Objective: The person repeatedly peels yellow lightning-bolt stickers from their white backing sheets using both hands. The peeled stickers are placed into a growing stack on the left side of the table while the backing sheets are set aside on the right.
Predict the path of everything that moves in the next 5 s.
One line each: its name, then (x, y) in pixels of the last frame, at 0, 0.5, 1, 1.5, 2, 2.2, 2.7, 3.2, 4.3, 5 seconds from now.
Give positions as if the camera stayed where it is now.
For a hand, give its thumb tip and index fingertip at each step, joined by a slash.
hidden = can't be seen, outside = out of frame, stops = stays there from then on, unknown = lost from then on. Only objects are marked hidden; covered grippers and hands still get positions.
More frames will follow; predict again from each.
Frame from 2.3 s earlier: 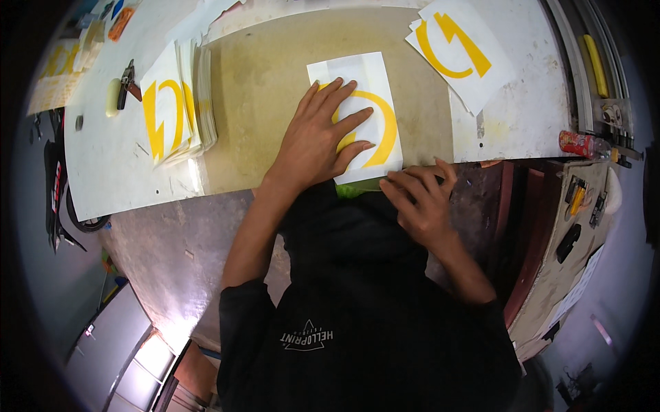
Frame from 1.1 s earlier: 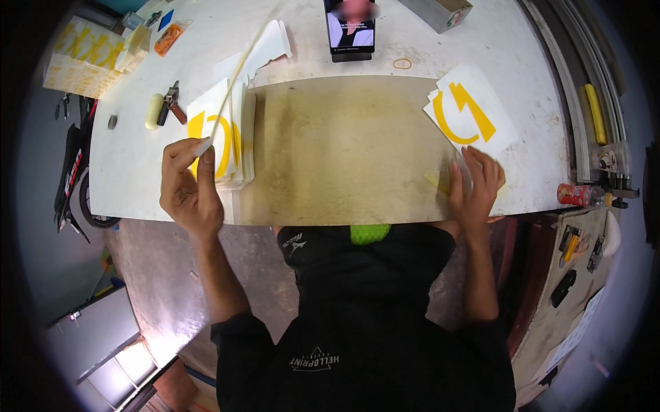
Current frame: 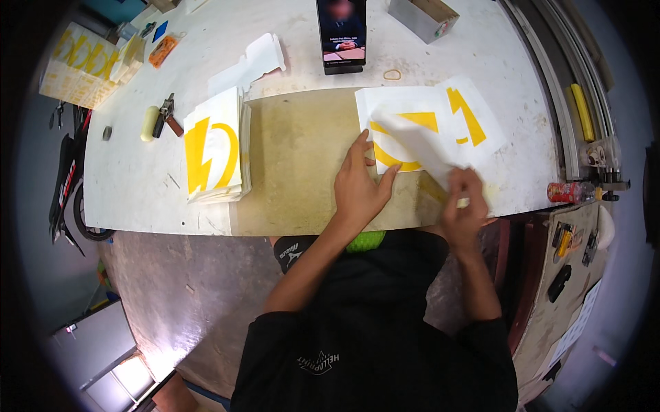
white sheet with yellow lightning-bolt sticker: (418, 142) (492, 145) (353, 197) (362, 201) (369, 199) (362, 204) (364, 172) (367, 191) (366, 193) (368, 151)
white sheet with yellow lightning-bolt sticker: (400, 124) (431, 126) stops
left hand: (394, 168)/(367, 132) (417, 147)/(425, 127) (329, 192)/(332, 180) (311, 193)/(324, 191) (302, 187)/(298, 178) (321, 192)/(333, 192) (317, 197)/(331, 157) (347, 246)/(358, 208) (337, 206)/(343, 199) (335, 186)/(313, 146)
right hand: (457, 176)/(456, 169) (516, 198)/(522, 189) (373, 242)/(369, 230) (418, 193)/(419, 192) (408, 193)/(395, 185) (398, 187)/(384, 186) (397, 205)/(396, 174) (430, 181)/(403, 163) (417, 166)/(393, 169) (407, 176)/(410, 165)

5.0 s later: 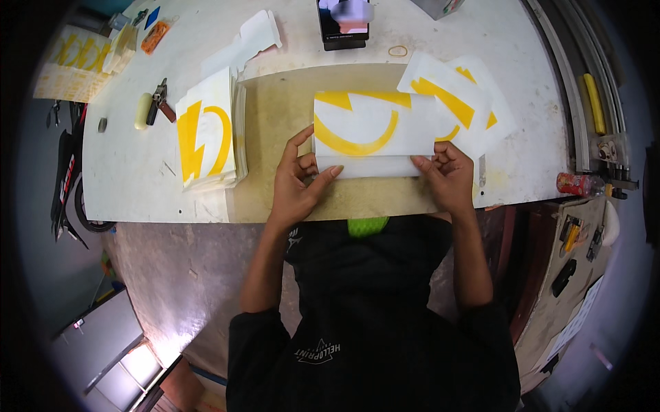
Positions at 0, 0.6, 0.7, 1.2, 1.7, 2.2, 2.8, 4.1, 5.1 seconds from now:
white sheet with yellow lightning-bolt sticker: (371, 132) (367, 133) (366, 135) (365, 139) (366, 145) (365, 151) stops
left hand: (336, 169)/(312, 126) (364, 183)/(368, 161) (363, 184)/(365, 160) (361, 193)/(360, 171) (355, 200)/(358, 186) (337, 226)/(341, 195) (335, 221)/(332, 192) (346, 218)/(335, 189) (346, 218)/(339, 195)
right hand: (413, 158)/(416, 147) (406, 148)/(415, 142) (414, 155)/(431, 141) (389, 192)/(387, 174) (393, 198)/(388, 187) (369, 221)/(374, 199) (386, 221)/(389, 196) (351, 191)/(341, 164) (346, 158)/(338, 132)

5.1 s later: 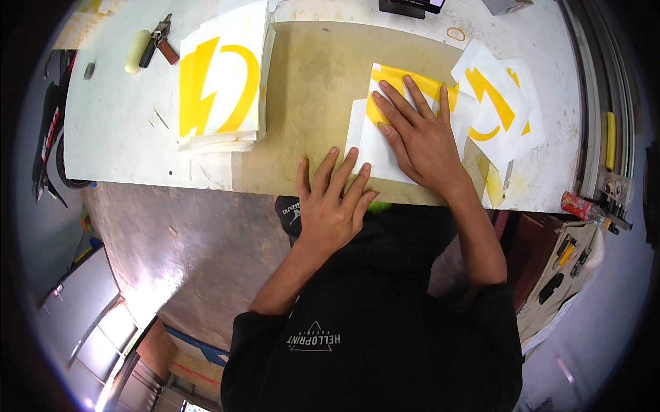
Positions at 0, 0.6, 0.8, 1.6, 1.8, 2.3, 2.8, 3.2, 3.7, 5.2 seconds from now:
translucent yellow squeegee: (490, 179) (490, 179) (490, 179) (490, 179) (490, 179) (490, 179) (490, 179) (490, 179) (490, 179) (457, 147)
left hand: (369, 193)/(367, 168) (361, 167)/(360, 124) (353, 171)/(375, 80) (348, 172)/(372, 68) (345, 173)/(372, 68) (349, 175)/(368, 71) (348, 184)/(363, 76) (353, 182)/(365, 77) (441, 137)/(440, 87) (394, 183)/(441, 89)
right hand: (382, 129)/(378, 98) (382, 115)/(381, 73) (377, 118)/(382, 69) (365, 180)/(387, 133) (399, 202)/(420, 164) (402, 172)/(414, 136) (414, 204)/(432, 170) (423, 204)/(437, 176) (421, 204)/(435, 177) (464, 160)/(467, 146)

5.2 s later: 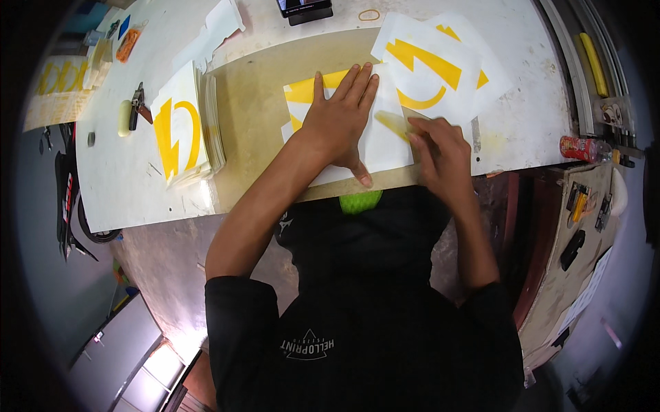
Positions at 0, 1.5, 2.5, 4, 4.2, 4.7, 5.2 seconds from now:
white sheet with yellow lightning-bolt sticker: (349, 124) hidden (355, 105) (337, 123) (338, 122) (342, 145) (342, 146)
translucent yellow squeegee: (398, 127) (323, 177) (465, 119) (467, 141) stops
right hand: (415, 137)/(412, 122) (346, 188)/(332, 172) (439, 143)/(449, 124) (385, 143)/(374, 133) (386, 156)/(370, 139) (378, 189)/(370, 171) (378, 191)/(372, 172)

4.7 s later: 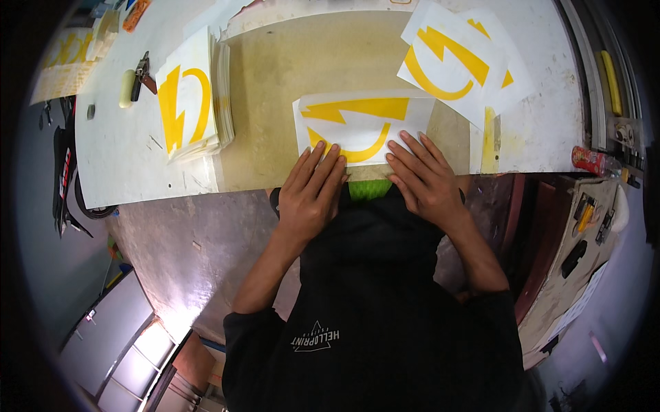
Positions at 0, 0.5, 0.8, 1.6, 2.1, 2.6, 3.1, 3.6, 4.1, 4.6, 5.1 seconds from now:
translucent yellow squeegee: (489, 138) (489, 138) (489, 138) (489, 138) (489, 138) (489, 138) (489, 138) (489, 138) (489, 138) (395, 118) (379, 140)
left hand: (341, 177)/(343, 158) (340, 178)/(341, 163) (340, 177)/(341, 163) (347, 174)/(346, 156) (313, 165)/(316, 151) (310, 167)/(314, 147) (342, 177)/(352, 151) (351, 159)/(337, 112) (349, 157)/(331, 107) stops
right hand: (394, 177)/(389, 158) (394, 179)/(390, 159) (394, 178)/(391, 160) (389, 173)/(388, 156) (389, 162)/(386, 145) (421, 161)/(420, 145) (374, 123)/(366, 100) (356, 105)/(357, 82) (431, 130)/(453, 106) (407, 144)/(410, 124) (391, 169)/(394, 150)

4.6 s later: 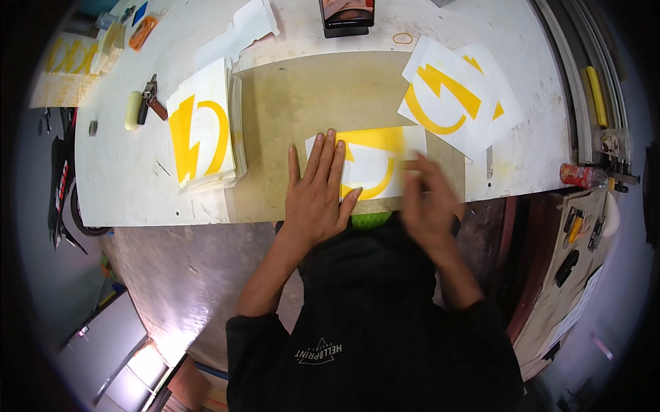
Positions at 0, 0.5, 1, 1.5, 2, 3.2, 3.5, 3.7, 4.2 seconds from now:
white sheet with yellow lightning-bolt sticker: (365, 163) (370, 163) (385, 155) (377, 156) (372, 159) (274, 115) (172, 113) (198, 137) (197, 134)
white sheet with yellow lightning-bolt sticker: (447, 96) (447, 96) (447, 96) (447, 96) (447, 96) (447, 96) (416, 115) (405, 139) (385, 118)
translucent yellow squeegee: (397, 154) (384, 175) (391, 148) (370, 178) (379, 223) (489, 186) stops
left hand: (353, 189)/(337, 143) (355, 190)/(333, 143) (378, 169)/(356, 127) (373, 130)/(378, 111) (369, 179)/(366, 144) (241, 160)/(226, 142) (188, 172)/(193, 161) (205, 194)/(209, 185) (329, 194)/(330, 182)
right hand: (408, 177)/(411, 159) (394, 201)/(397, 183) (423, 168)/(413, 146) (400, 208)/(390, 184) (404, 233)/(395, 225) (445, 156)/(454, 130) (412, 174)/(420, 150) (423, 172)/(436, 152) (417, 115)/(439, 100)

